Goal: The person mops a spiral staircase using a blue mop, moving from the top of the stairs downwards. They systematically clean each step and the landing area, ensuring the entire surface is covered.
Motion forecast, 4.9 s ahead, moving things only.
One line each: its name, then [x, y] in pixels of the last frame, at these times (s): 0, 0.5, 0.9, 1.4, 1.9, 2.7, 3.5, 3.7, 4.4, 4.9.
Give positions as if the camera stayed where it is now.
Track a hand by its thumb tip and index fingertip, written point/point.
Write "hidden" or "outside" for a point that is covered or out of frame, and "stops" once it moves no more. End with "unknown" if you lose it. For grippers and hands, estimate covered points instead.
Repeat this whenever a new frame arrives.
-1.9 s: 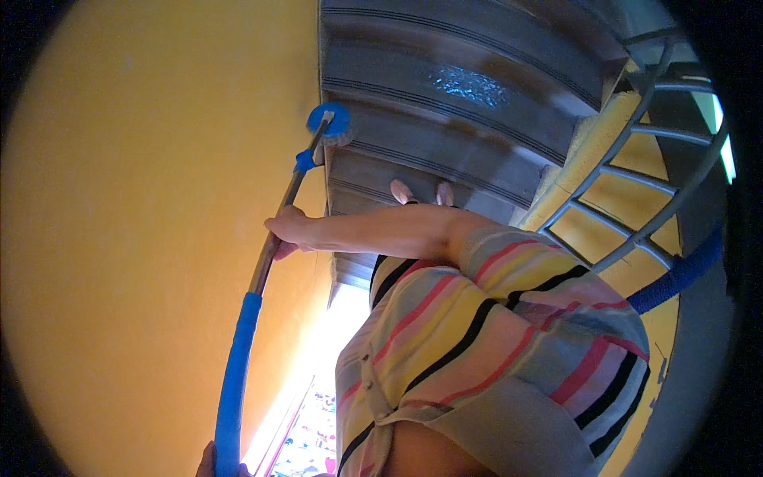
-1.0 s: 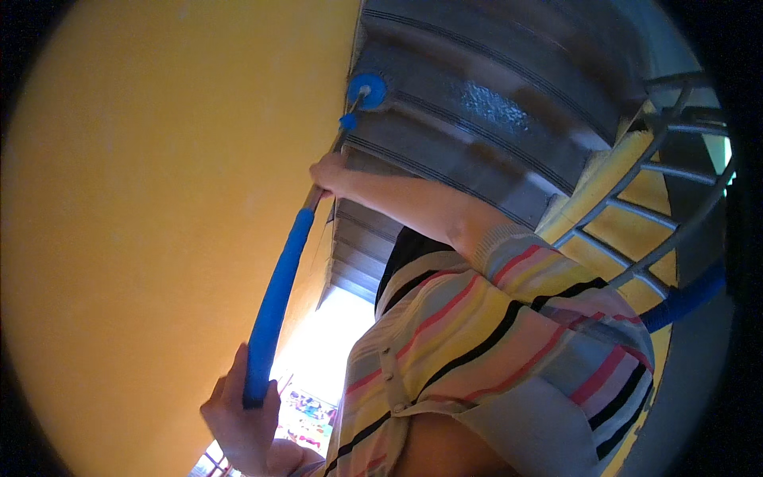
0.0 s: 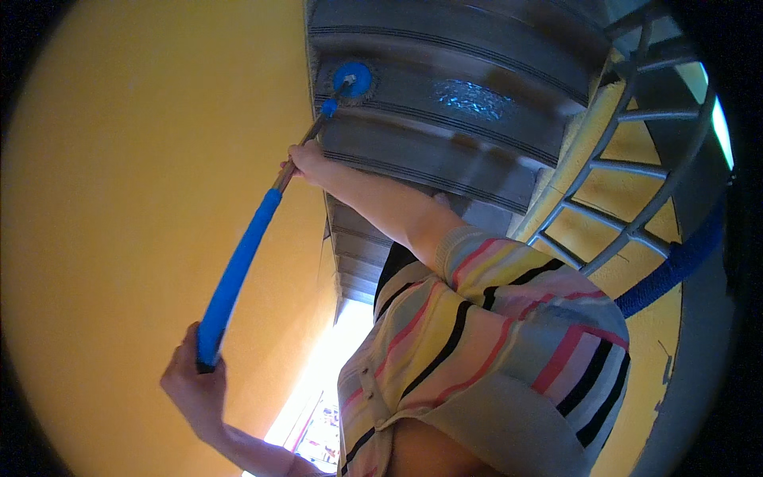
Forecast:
blue spin mop: [281, 184] [394, 167] [502, 158] [484, 222] [485, 202] [486, 245] [494, 211] [484, 245] [478, 206] [363, 213]
left hand: [212, 347]/[197, 324] [222, 294]/[220, 266] [316, 239]/[342, 200] [286, 270]/[311, 245] [387, 277]/[404, 231] [382, 287]/[414, 241] [424, 259]/[444, 220] [419, 262]/[438, 227] [395, 265]/[405, 230] [267, 310]/[263, 276]
right hand: [293, 149]/[296, 149] [410, 136]/[412, 138] [495, 136]/[493, 136] [479, 195]/[473, 195] [475, 183]/[478, 185] [475, 214]/[470, 222] [483, 190]/[479, 191] [475, 224]/[471, 222] [475, 186]/[469, 188] [382, 192]/[380, 194]

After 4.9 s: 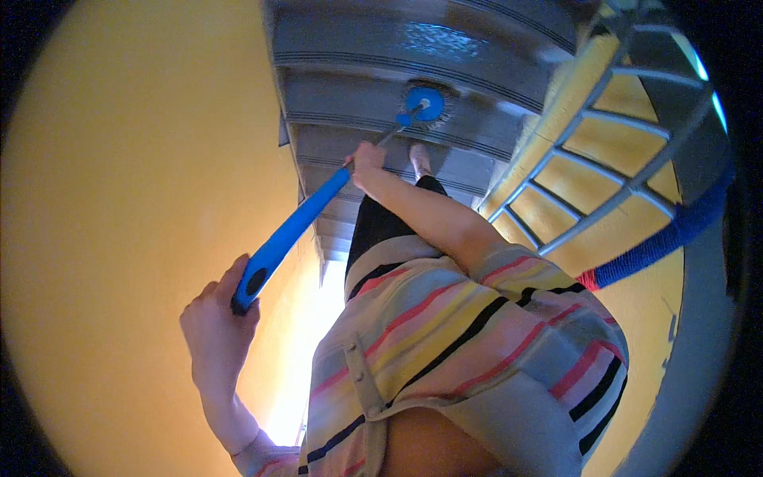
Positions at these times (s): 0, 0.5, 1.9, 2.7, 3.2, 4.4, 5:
blue spin mop: [347, 171] [262, 189] [262, 239] [259, 269] [313, 225] [470, 252] [471, 219]
left hand: [252, 302]/[241, 262] [244, 326]/[220, 299] [253, 392]/[248, 386] [250, 417]/[252, 412] [225, 374]/[233, 380] [468, 339]/[451, 335] [443, 286]/[443, 287]
right hand: [363, 145]/[361, 147] [270, 172]/[276, 166] [275, 184]/[274, 182] [268, 193]/[269, 193] [323, 168]/[323, 166] [455, 209]/[454, 207] [466, 181]/[465, 183]

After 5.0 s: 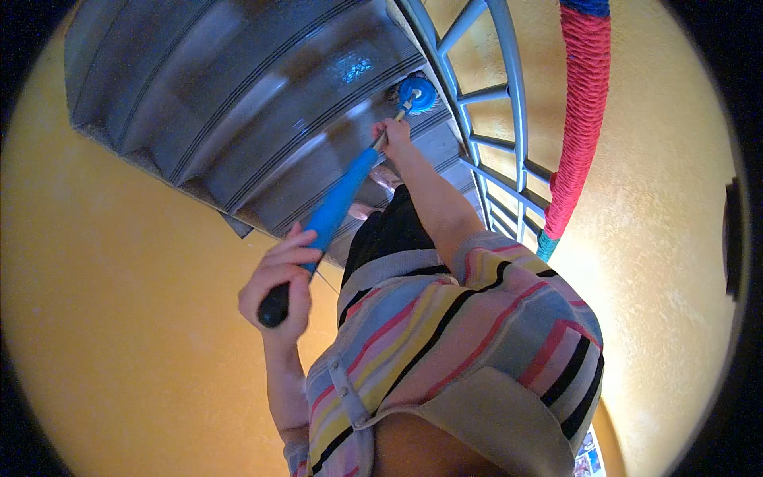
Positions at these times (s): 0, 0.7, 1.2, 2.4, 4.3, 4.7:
blue spin mop: [378, 145] [397, 194] [349, 187] [267, 300] [259, 337] [273, 341]
left hand: [301, 272]/[301, 273] [262, 301]/[256, 295] [263, 372]/[253, 362] [273, 407]/[273, 410] [259, 474]/[249, 459] [257, 475]/[253, 465]
right hand: [383, 117]/[384, 119] [405, 171]/[406, 171] [366, 154]/[366, 157] [291, 275]/[291, 272] [259, 289]/[260, 290] [271, 292]/[273, 294]

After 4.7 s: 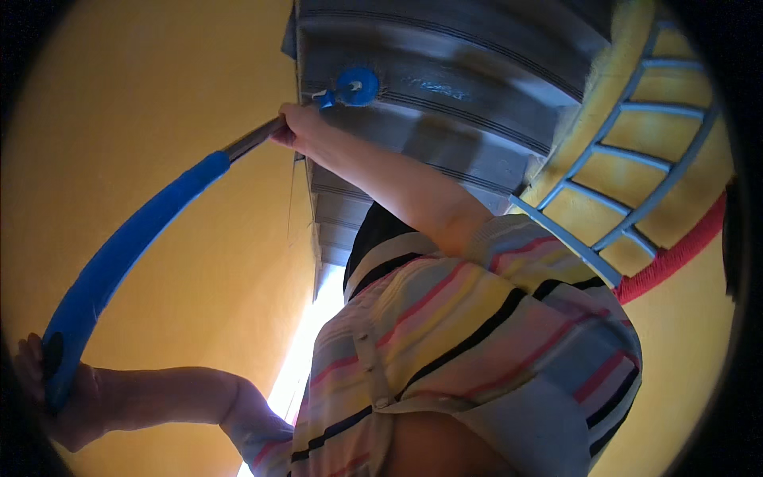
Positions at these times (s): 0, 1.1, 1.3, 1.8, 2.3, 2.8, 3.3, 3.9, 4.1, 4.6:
blue spin mop: [242, 147] [566, 204] [553, 220] [532, 198] [421, 182] [287, 198] [281, 271] [268, 284] [282, 231] [285, 278]
right hand: [278, 109]/[275, 114] [517, 160]/[509, 159] [504, 174]/[496, 173] [505, 163]/[500, 164] [396, 182]/[404, 176] [301, 193]/[300, 188] [289, 256]/[294, 256] [273, 237]/[275, 240] [286, 194]/[287, 195] [285, 243]/[287, 248]

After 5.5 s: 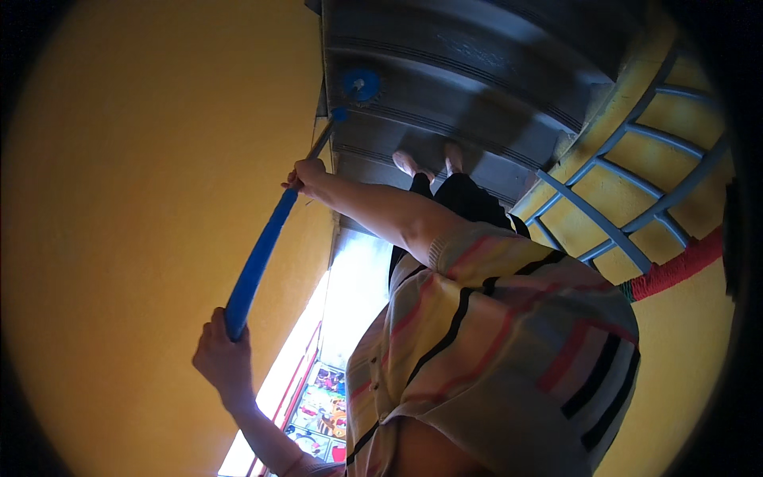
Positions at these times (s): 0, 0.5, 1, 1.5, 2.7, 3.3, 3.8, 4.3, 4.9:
blue spin mop: [293, 191] [378, 161] [502, 149] [490, 154] [468, 183] [453, 234] [458, 236] [389, 230] [333, 238]
left hand: [242, 318]/[220, 312] [253, 252]/[238, 246] [409, 176]/[416, 149] [414, 156]/[442, 125] [397, 200]/[404, 178] [425, 257]/[424, 245] [392, 290]/[400, 268] [328, 301]/[324, 283] [333, 326]/[317, 315]
right hand: [297, 167]/[294, 165] [377, 145]/[376, 144] [492, 132]/[488, 134] [461, 137]/[463, 136] [470, 174]/[467, 177] [429, 218]/[433, 217] [463, 207]/[457, 207] [396, 201]/[390, 204] [332, 224]/[334, 224]

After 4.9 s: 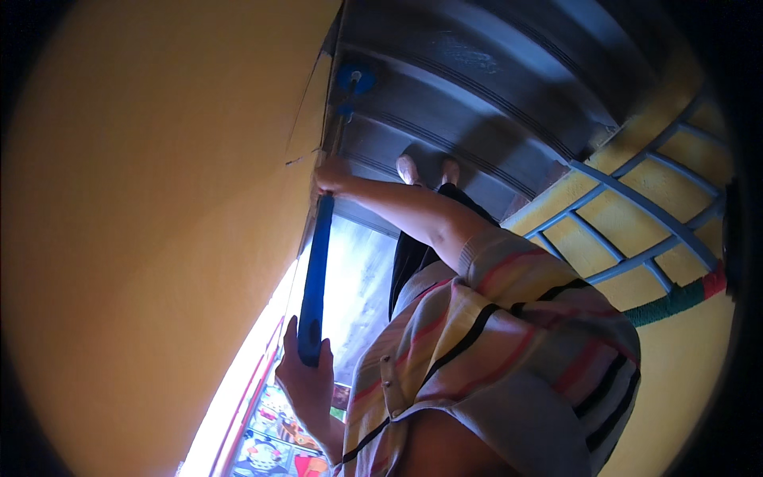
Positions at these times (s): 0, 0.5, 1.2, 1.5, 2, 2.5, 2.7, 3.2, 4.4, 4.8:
blue spin mop: [325, 198] [331, 263] [351, 206] [341, 251] [308, 308] [303, 219] [309, 218] [388, 198] [526, 216] [415, 195]
left hand: [324, 342]/[296, 322] [346, 405]/[317, 387] [364, 346]/[338, 324] [354, 383]/[329, 362] [305, 449]/[280, 427] [259, 375]/[242, 346] [241, 359]/[228, 336] [259, 319]/[259, 287] [480, 250]/[537, 207] [247, 446]/[257, 394]
right hand: [320, 187]/[323, 186] [318, 249]/[324, 253] [344, 180]/[345, 181] [338, 218]/[345, 206] [307, 280]/[308, 288] [304, 196]/[304, 200] [312, 194]/[309, 197] [382, 180]/[381, 184] [495, 188]/[487, 188] [387, 164]/[383, 167]

